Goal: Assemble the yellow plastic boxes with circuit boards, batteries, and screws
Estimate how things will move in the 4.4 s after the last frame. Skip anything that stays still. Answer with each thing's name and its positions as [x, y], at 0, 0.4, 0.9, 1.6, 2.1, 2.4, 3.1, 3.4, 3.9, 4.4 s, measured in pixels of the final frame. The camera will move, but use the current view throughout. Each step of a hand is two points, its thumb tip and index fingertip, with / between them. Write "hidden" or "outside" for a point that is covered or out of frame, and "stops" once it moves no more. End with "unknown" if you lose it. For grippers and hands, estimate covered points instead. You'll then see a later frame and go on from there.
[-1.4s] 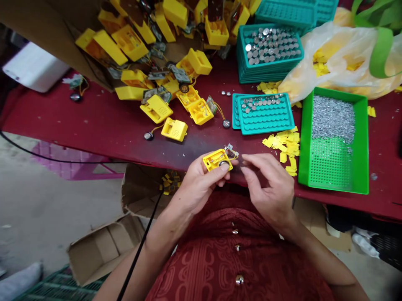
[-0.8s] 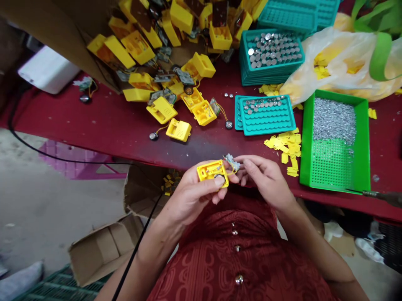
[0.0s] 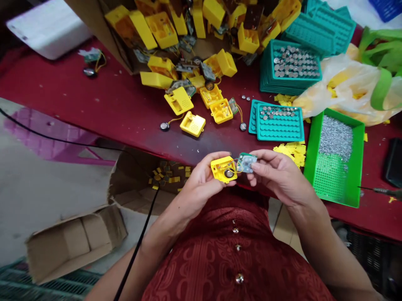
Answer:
yellow plastic box: [224, 169] [225, 171] [215, 181] [225, 184] [229, 182] [231, 182] [232, 179] stops
small circuit board with wired speaker: [246, 163] [231, 165] [217, 201] [222, 208] [224, 204] [226, 205] [235, 183] [236, 182] [233, 178] [234, 179]
left hand: [233, 181]/[230, 156] [244, 171]/[235, 162] [219, 188]/[226, 169] [234, 184]/[236, 170] [236, 186]/[238, 170] [235, 190]/[242, 171] [241, 194]/[240, 164] [245, 193]/[242, 163] [237, 178]/[234, 159] [241, 178]/[237, 160]
right hand: [250, 166]/[247, 158] [242, 166]/[237, 168] [228, 207]/[218, 210] [233, 217]/[231, 221] [236, 213]/[233, 219] [237, 214]/[235, 216] [241, 177]/[234, 182] [243, 176]/[239, 181] [243, 174]/[231, 173] [248, 179]/[242, 180]

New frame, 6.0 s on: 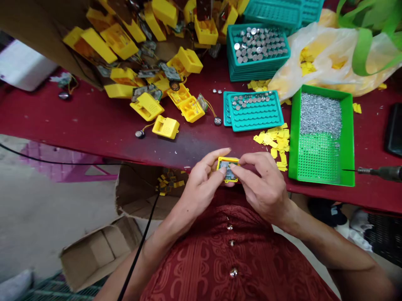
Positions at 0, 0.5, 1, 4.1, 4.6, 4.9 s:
yellow plastic box: [228, 170] [250, 161] [263, 166] [278, 184] [265, 167] [249, 156]
small circuit board with wired speaker: [229, 171] [250, 162] [263, 167] [281, 185] [265, 168] [249, 157]
grey electric screwdriver: [388, 173] [388, 173] hidden outside outside outside
left hand: [234, 167]/[233, 150] [254, 160]/[251, 146] [271, 165]/[266, 151] [291, 185]/[295, 176] [267, 166]/[271, 153] [250, 156]/[253, 142]

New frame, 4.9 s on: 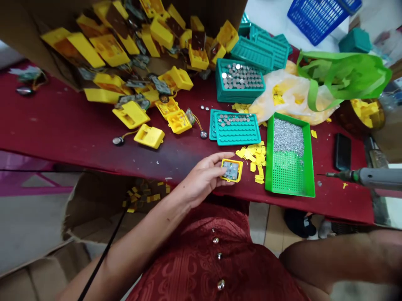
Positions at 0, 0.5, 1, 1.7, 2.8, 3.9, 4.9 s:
yellow plastic box: [231, 171] [214, 167] [205, 167] [208, 166] [209, 158] [204, 161] [193, 162]
small circuit board with wired speaker: [231, 171] [214, 167] hidden hidden hidden hidden hidden
grey electric screwdriver: [371, 188] [369, 202] stops
left hand: [232, 170]/[235, 158] [208, 164]/[216, 152] [207, 165]/[213, 156] [205, 162]/[213, 154] [210, 154]/[213, 146] [205, 159]/[209, 150] [196, 156]/[200, 152]

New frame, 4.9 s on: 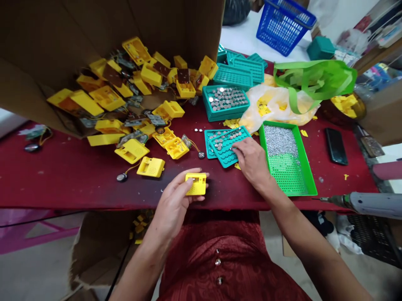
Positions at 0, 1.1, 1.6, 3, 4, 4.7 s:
yellow plastic box: [196, 184] [212, 179] [215, 185] [223, 187] [226, 187] [223, 180]
left hand: [197, 178]/[201, 172] [221, 182]/[214, 169] [222, 194]/[219, 175] [228, 191]/[226, 176] [231, 185]/[229, 177] [229, 177]/[227, 170]
right hand: [235, 148]/[230, 151] [215, 177]/[216, 180] [219, 184]/[225, 180] [219, 188]/[228, 178] [239, 186]/[230, 188] [242, 170]/[238, 173]

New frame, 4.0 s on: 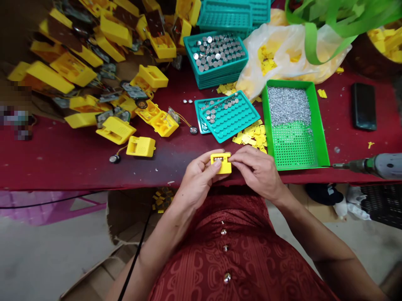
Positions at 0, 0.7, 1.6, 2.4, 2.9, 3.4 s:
yellow plastic box: [220, 163] [216, 155] [214, 158] [212, 164] [217, 169] [242, 163]
grey electric screwdriver: [382, 166] [382, 166] [382, 166] [382, 166] [382, 166] outside
yellow battery cover: hidden hidden [219, 159] [215, 160] [219, 164] [244, 158]
left hand: [225, 160]/[224, 152] [222, 152]/[221, 145] [222, 163]/[215, 142] [211, 157]/[215, 153] [228, 173]/[221, 159] [252, 166]/[240, 152]
right hand: [234, 162]/[225, 164] [239, 144]/[235, 147] [224, 156]/[222, 156] [217, 155]/[219, 152] [220, 168]/[224, 163] outside

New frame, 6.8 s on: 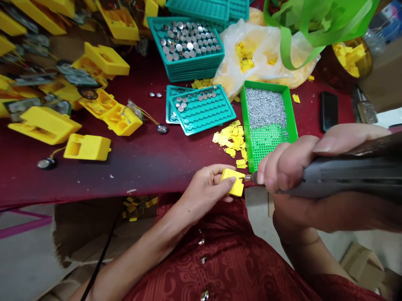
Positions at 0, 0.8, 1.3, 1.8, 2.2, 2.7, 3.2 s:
yellow plastic box: [233, 181] [239, 178] [167, 217] hidden hidden hidden hidden
grey electric screwdriver: [342, 171] hidden hidden [309, 198] stops
yellow plastic box with wired circuit board and speaker: [124, 120] [124, 120] [124, 120] [124, 120] [121, 122] [152, 168] [146, 173]
left hand: [240, 179]/[239, 174] [243, 177]/[244, 166] [176, 213]/[180, 210] [116, 215]/[119, 223] [118, 135]/[101, 113] [150, 176]/[140, 154] [159, 179]/[139, 161]

